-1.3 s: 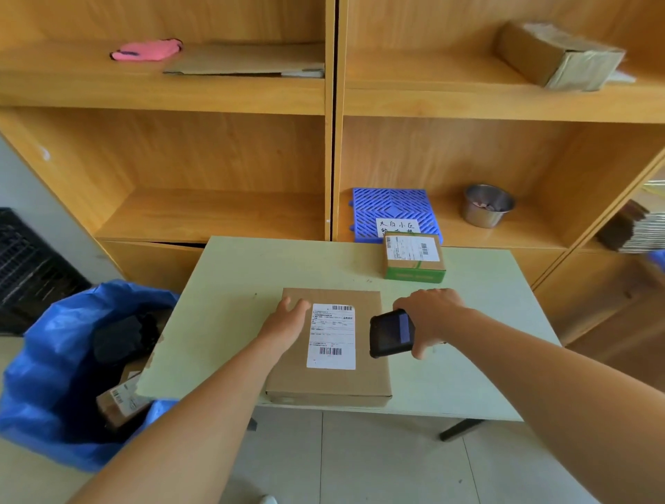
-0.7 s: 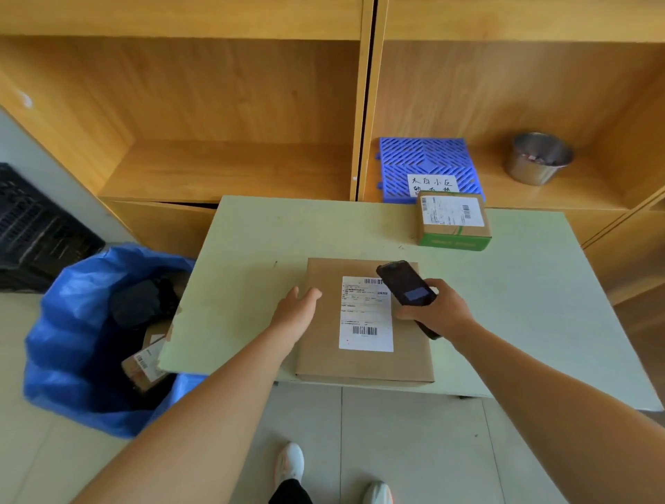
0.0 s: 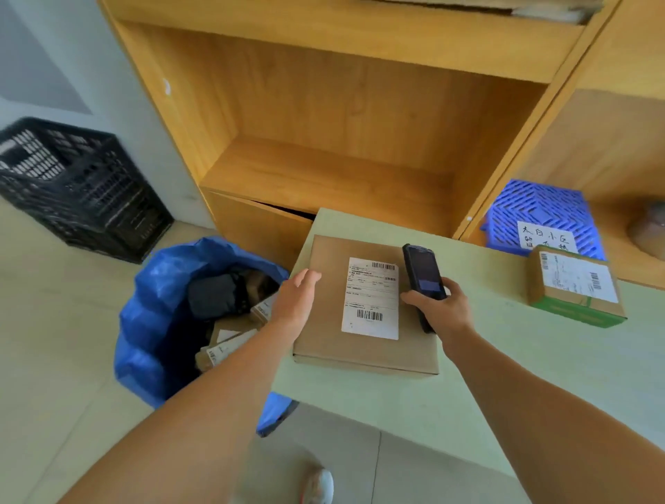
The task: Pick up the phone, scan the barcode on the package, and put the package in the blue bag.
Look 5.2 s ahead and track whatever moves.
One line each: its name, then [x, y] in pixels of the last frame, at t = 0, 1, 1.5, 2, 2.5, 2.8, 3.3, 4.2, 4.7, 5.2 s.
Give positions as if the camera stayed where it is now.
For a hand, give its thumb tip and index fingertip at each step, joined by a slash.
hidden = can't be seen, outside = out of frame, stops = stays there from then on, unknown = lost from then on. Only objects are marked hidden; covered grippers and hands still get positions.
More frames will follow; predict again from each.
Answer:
black handheld scanner phone: [424, 279] [225, 267] [229, 271] [425, 247] [635, 277] outside outside [664, 288] outside outside
large brown cardboard package: [366, 304] [204, 318] [208, 325] stops
left hand: [316, 271]/[321, 274] [128, 300]/[138, 309] [165, 269]/[164, 275] [370, 225]/[365, 223] [574, 232]/[541, 224] [595, 252]/[571, 249] [590, 258]/[584, 266] [572, 253]/[556, 260] [584, 243]/[567, 248] [575, 257]/[553, 260]
right hand: [403, 293]/[434, 276] [210, 282]/[235, 266] [226, 295]/[242, 260] [430, 273]/[434, 240] [654, 305]/[645, 266] outside outside outside outside outside

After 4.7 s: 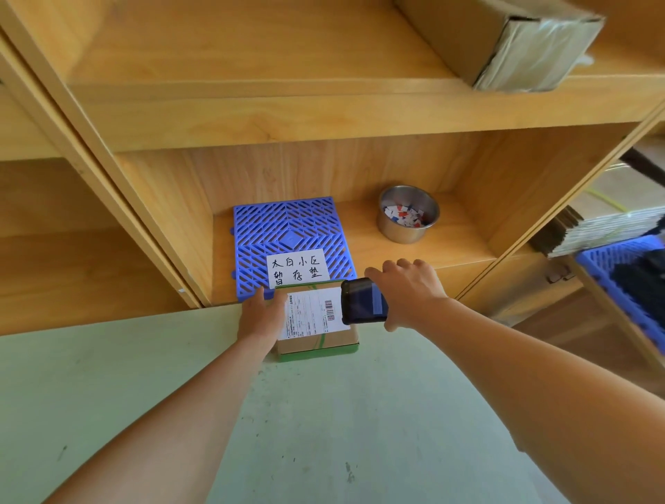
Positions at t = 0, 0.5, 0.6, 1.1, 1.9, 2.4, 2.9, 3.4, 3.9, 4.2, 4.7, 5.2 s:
black handheld scanner phone: [366, 300] [362, 296] [355, 299] [325, 308] outside outside outside outside [168, 369] [240, 390] [261, 403] [259, 402]
small green and brown box: [316, 320] [316, 320] [316, 320] [296, 327] [3, 410] outside outside stops
left hand: [282, 291]/[280, 295] [282, 308]/[277, 310] [283, 314]/[279, 322] [260, 329]/[265, 332] outside outside outside outside [70, 418]/[79, 397] [165, 417]/[167, 396] [224, 423]/[232, 406] [223, 432]/[239, 415]
right hand: [382, 321]/[369, 270] [357, 328]/[372, 287] [346, 326]/[365, 294] [308, 331]/[332, 307] outside outside outside outside [141, 412]/[190, 363] [214, 432]/[257, 386] [238, 426]/[286, 399] [237, 424]/[283, 402]

